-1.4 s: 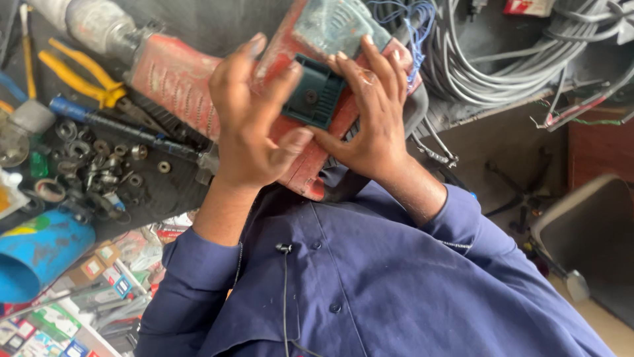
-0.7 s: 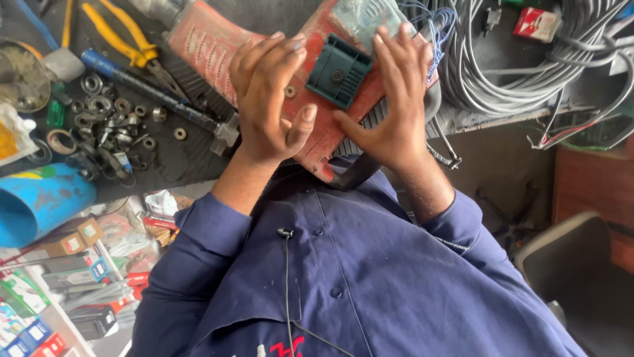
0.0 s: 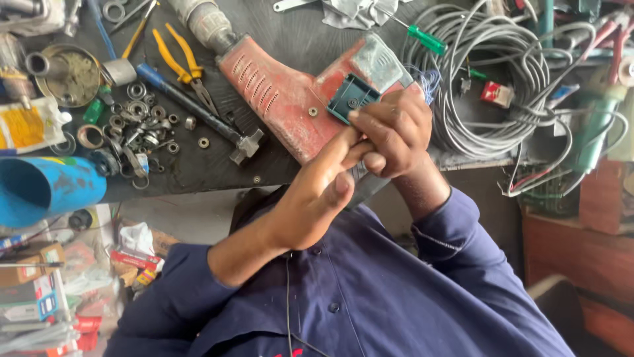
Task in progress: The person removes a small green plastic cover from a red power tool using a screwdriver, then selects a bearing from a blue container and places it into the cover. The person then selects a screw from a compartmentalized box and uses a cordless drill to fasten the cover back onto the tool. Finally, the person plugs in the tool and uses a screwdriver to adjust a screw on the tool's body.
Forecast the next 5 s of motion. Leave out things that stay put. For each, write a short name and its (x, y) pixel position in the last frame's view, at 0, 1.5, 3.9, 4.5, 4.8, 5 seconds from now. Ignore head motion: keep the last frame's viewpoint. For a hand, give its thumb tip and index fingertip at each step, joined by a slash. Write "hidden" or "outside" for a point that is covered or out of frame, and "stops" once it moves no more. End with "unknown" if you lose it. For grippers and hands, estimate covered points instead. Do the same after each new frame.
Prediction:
clear plastic compartment box of screws: hidden hidden outside (180, 194) (144, 121) (145, 121)
translucent box lid with yellow sticker: hidden hidden outside (174, 199) (136, 124) (130, 113)
left hand: (342, 184)/(366, 126) (125, 338)/(75, 336) outside (159, 326)/(91, 287) (120, 230)/(69, 192) (141, 214)/(57, 180)
right hand: (358, 158)/(355, 114) (70, 341)/outside outside (214, 226)/(207, 152) (168, 137)/(180, 77) (167, 117)/(184, 69)

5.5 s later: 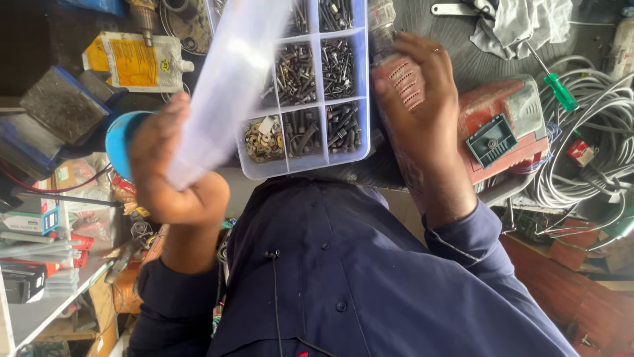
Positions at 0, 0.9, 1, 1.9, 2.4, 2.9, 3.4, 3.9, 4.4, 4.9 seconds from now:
translucent box lid with yellow sticker: (228, 84) outside stops
left hand: (189, 154)/(177, 137) (325, 93)/(332, 73) (328, 93)/(334, 76) (328, 76)/(323, 66) (318, 69)/(319, 64) (320, 68)/(317, 71) (327, 67)/(330, 61) (343, 70)/(346, 56) (341, 36)/(330, 43) (333, 45)/(330, 48)
right hand: (379, 86)/(396, 48) (356, 112)/(366, 82) (357, 120)/(367, 88) (355, 126)/(366, 92) (355, 126)/(365, 91) (356, 124)/(365, 90) stops

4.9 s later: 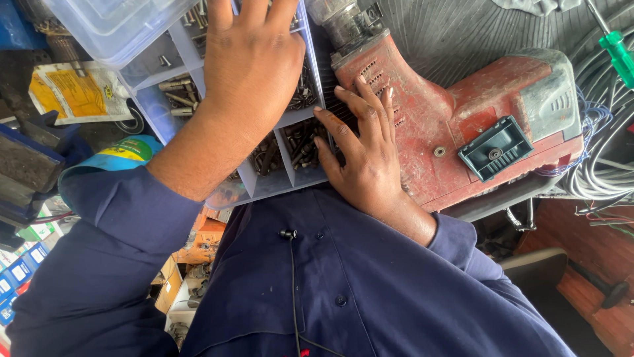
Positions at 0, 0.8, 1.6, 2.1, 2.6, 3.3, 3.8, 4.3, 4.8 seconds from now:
small metal screw: hidden hidden hidden hidden hidden hidden hidden (313, 157) (335, 197)
left hand: (278, 52)/(277, 54) (270, 55)/(268, 61) (279, 78)/(278, 68) (275, 81)/(256, 74) (278, 60)/(274, 59) (282, 62)/(277, 67) (288, 56)/(285, 58) (303, 158)/(310, 150) (325, 203)/(330, 194)
right hand: (320, 141)/(319, 111) (319, 142)/(318, 111) (322, 141)/(318, 110) (323, 138)/(317, 109) (323, 140)/(317, 111) (323, 141)/(318, 110) (324, 138)/(319, 109) (320, 158)/(333, 136) (330, 201)/(338, 199)

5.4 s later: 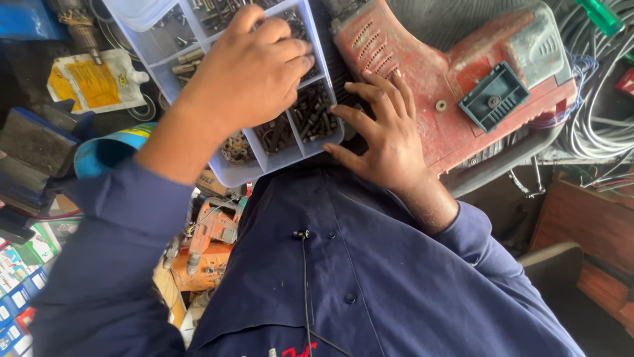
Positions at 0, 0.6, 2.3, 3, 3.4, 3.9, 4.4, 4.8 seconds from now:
small metal screw: hidden hidden hidden (320, 81) (335, 139) (332, 152) (431, 155) (511, 113)
left hand: (291, 75)/(297, 62) (296, 45)/(283, 52) (295, 39)/(292, 45) (312, 92)/(313, 85) (329, 152)/(326, 141) (332, 165)/(320, 147) (425, 163)/(432, 157) (501, 111)/(512, 109)
right hand: (328, 148)/(337, 108) (326, 146)/(335, 106) (327, 146)/(338, 105) (331, 147)/(341, 107) (340, 146)/(345, 127) (331, 154)/(332, 145) (418, 160)/(429, 154) (478, 142)/(525, 106)

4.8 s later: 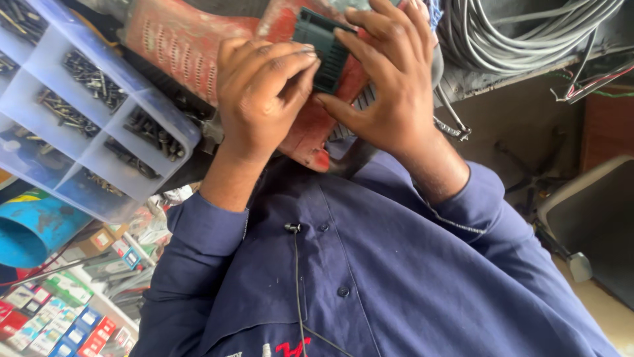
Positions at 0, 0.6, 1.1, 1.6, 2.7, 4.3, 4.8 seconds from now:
left hand: (312, 60)/(307, 57) (308, 58)/(314, 56) (317, 60)/(318, 55) (328, 56)/(319, 52) (325, 67)/(327, 58) unknown
right hand: (329, 100)/(343, 43) (324, 89)/(334, 36) (322, 88)/(334, 34) (321, 91)/(335, 37) (318, 95)/(329, 41) unknown

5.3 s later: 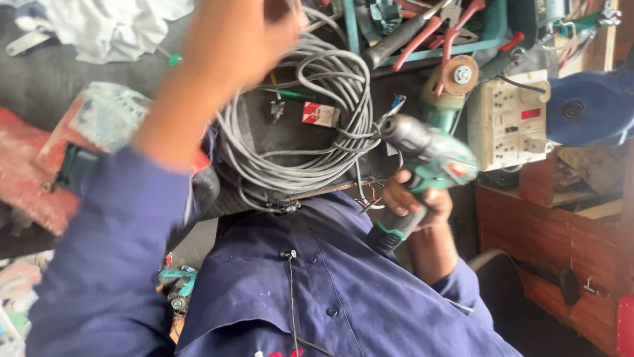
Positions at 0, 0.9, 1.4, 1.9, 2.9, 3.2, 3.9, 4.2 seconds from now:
green and black cordless drill: (431, 164) (190, 232) outside outside outside outside outside outside
silver screwdriver bit: hidden outside outside outside (29, 199) (29, 198) (28, 188) (27, 187)
left hand: (309, 15)/(300, 6) outside/(31, 248) outside outside outside outside outside outside
right hand: (434, 195)/(404, 176) (186, 266)/(183, 229) (69, 350)/(39, 320) outside (81, 186)/(73, 177) (78, 185)/(76, 178) (79, 185)/(76, 177) (78, 186)/(71, 174)

